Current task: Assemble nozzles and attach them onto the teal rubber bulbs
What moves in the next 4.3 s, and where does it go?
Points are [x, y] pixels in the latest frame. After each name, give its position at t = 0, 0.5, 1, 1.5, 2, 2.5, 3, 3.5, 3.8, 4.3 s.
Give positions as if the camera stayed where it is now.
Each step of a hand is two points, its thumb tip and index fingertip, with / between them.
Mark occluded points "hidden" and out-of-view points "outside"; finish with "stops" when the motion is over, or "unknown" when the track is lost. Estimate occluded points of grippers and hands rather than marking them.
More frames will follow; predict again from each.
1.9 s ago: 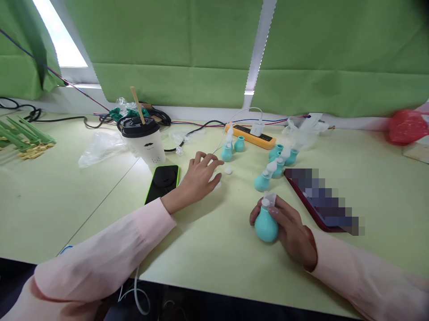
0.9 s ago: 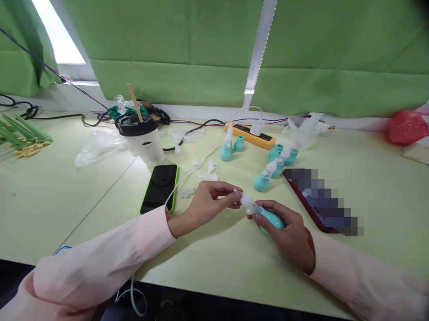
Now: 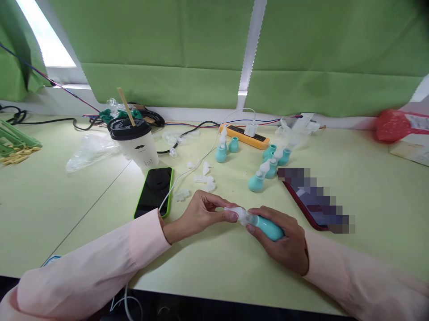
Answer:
teal rubber bulb: [269, 228] [269, 230] [264, 223] [235, 164] stops
white nozzle tip: [237, 213] [238, 214] [256, 196] [240, 149] stops
teal rubber bulb: [233, 145] [233, 145] [233, 145] hidden hidden hidden hidden [264, 110] [233, 188] [225, 199]
left hand: [239, 219]/[240, 213] [240, 217]/[241, 217] [262, 200]/[263, 194] [246, 148]/[243, 149] [247, 150]/[245, 153] [250, 125]/[255, 119] [241, 144]/[245, 142] [262, 108]/[271, 102] [236, 188]/[242, 183] [201, 179]/[207, 174]
right hand: [249, 224]/[247, 216] [249, 226]/[243, 217] [262, 221]/[252, 200] [258, 218]/[252, 207] [255, 212]/[250, 207] [254, 212]/[249, 207] [253, 212]/[249, 210] [253, 214]/[248, 213] stops

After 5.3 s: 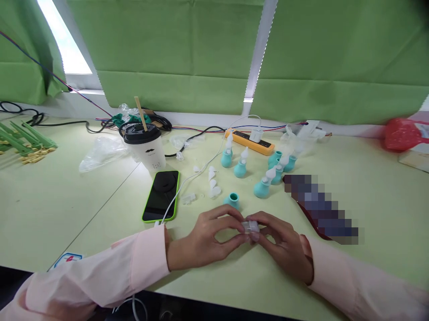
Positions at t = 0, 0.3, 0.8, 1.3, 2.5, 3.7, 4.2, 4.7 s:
clear plastic nozzle tube: [251, 227] [252, 217] [252, 222] [252, 233] [253, 233] stops
left hand: [248, 235]/[250, 234] [205, 188]/[206, 187] [204, 192]/[206, 195] [242, 230]/[246, 224] [245, 236]/[248, 227] [247, 238]/[252, 237] [245, 239]/[251, 238] [243, 240]/[252, 238]
right hand: [250, 232]/[248, 223] [255, 217]/[250, 213] [252, 222]/[253, 220] [251, 240]/[249, 231] [251, 241]/[246, 228] [251, 243]/[246, 232] [251, 243]/[246, 231] [253, 241]/[248, 227]

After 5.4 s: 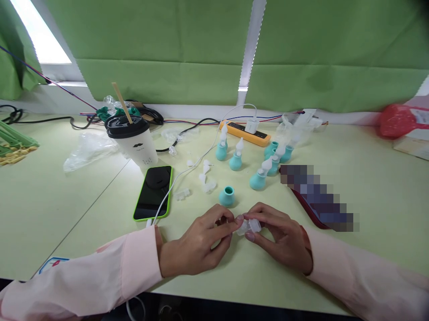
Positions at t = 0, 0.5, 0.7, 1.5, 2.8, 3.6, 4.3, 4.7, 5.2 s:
teal rubber bulb: [227, 197] [227, 197] [227, 197] [227, 197] [236, 216] [225, 213] [224, 217] stops
clear plastic nozzle tube: [250, 226] [246, 224] [247, 225] [252, 227] [256, 209] [253, 217] [250, 223] stops
left hand: [229, 237]/[250, 228] [226, 232]/[250, 213] [223, 234]/[252, 224] [223, 236]/[255, 225] [234, 224]/[249, 217] [234, 222]/[233, 213] [237, 230]/[235, 218] [238, 229]/[236, 217] [240, 234]/[237, 216]
right hand: [248, 234]/[242, 219] [245, 232]/[241, 217] [245, 233]/[241, 219] [249, 233]/[244, 221] [256, 213]/[247, 220] [251, 225]/[250, 213] [249, 228]/[243, 218] [247, 229]/[242, 222] [243, 228]/[238, 222]

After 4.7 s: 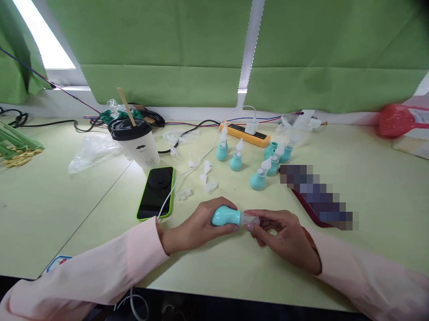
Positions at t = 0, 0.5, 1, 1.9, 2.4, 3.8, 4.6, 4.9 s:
teal rubber bulb: [225, 217] [227, 217] [244, 221] [265, 224] [266, 229] [266, 230] [268, 240] [266, 234]
clear plastic nozzle tube: [250, 219] [249, 219] [264, 210] [250, 213] [247, 218] [245, 225] [247, 232] [246, 228]
white nozzle tip: [204, 178] [204, 178] [204, 178] [218, 180] [236, 209] [233, 221] [235, 229] [235, 227]
left hand: [239, 227]/[237, 215] [241, 232]/[238, 215] [246, 244]/[258, 209] [219, 184]/[218, 179] [232, 212]/[233, 205] [230, 225]/[237, 223] [232, 234]/[238, 232] [233, 233]/[238, 229]
right hand: [248, 227]/[243, 221] [244, 226]/[239, 221] [247, 219]/[245, 217] [249, 223]/[245, 219] [248, 227]/[245, 218] [248, 235]/[253, 242] [251, 241]/[247, 236] [249, 235]/[248, 226]

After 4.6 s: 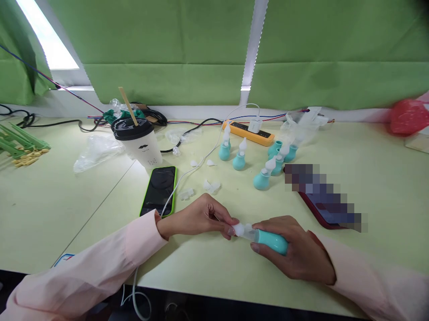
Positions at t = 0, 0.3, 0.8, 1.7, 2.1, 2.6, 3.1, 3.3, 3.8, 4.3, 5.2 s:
teal rubber bulb: [272, 242] [270, 236] [275, 235] [236, 178] [226, 171] stops
clear plastic nozzle tube: [251, 234] [250, 229] [253, 224] [233, 164] [230, 164] stops
white nozzle tip: [239, 230] [238, 228] [238, 219] [230, 149] [228, 154] stops
clear plastic nozzle tube: [212, 186] [212, 186] [212, 186] [212, 186] [212, 186] [212, 186] [212, 186] [212, 186] [212, 186] [212, 186] [226, 194]
left hand: [236, 235]/[242, 234] [236, 235]/[241, 230] [240, 232]/[245, 215] [235, 158]/[228, 160] [234, 160]/[228, 156] [207, 163]/[212, 157] [179, 147]/[191, 145] [181, 152]/[191, 151] [206, 177]/[209, 173] stops
right hand: [255, 243]/[251, 238] [253, 237]/[251, 227] [257, 232]/[254, 219] [257, 225]/[249, 205] [252, 229]/[247, 213] [250, 229]/[248, 223] [251, 230]/[247, 226] [251, 230]/[247, 227] [249, 226]/[245, 223] [346, 124]/[339, 120] [225, 203]/[219, 206]

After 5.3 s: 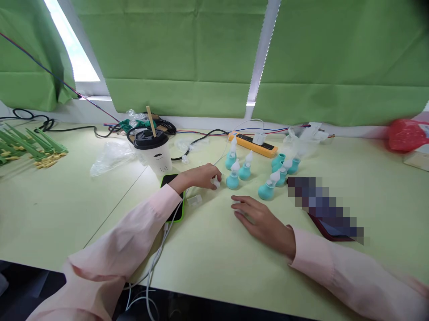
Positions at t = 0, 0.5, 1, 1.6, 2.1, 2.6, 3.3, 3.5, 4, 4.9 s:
clear plastic nozzle tube: [237, 203] [264, 215] [268, 221] [263, 224] [263, 237] [264, 239] [259, 238] [259, 241] [261, 239] [265, 226]
teal rubber bulb: [278, 162] [278, 162] [278, 162] [278, 162] [278, 162] [278, 162] [278, 162] [278, 162] [281, 152] [241, 220]
left hand: [215, 188]/[220, 183] [243, 198]/[245, 200] [244, 195]/[251, 198] [260, 230]/[263, 225] [251, 240]/[250, 241] [250, 250]/[245, 252] [279, 157]/[277, 160] [279, 145]/[288, 145] [284, 150]/[284, 146] [252, 232]/[253, 217]
right hand: [239, 212]/[230, 212] [267, 222]/[261, 209] [269, 224]/[262, 210] [259, 237]/[264, 224] [258, 241]/[259, 238] [258, 242]/[252, 238] [257, 242]/[249, 235] [259, 244]/[250, 236] [260, 244]/[251, 236] [262, 232]/[260, 222]

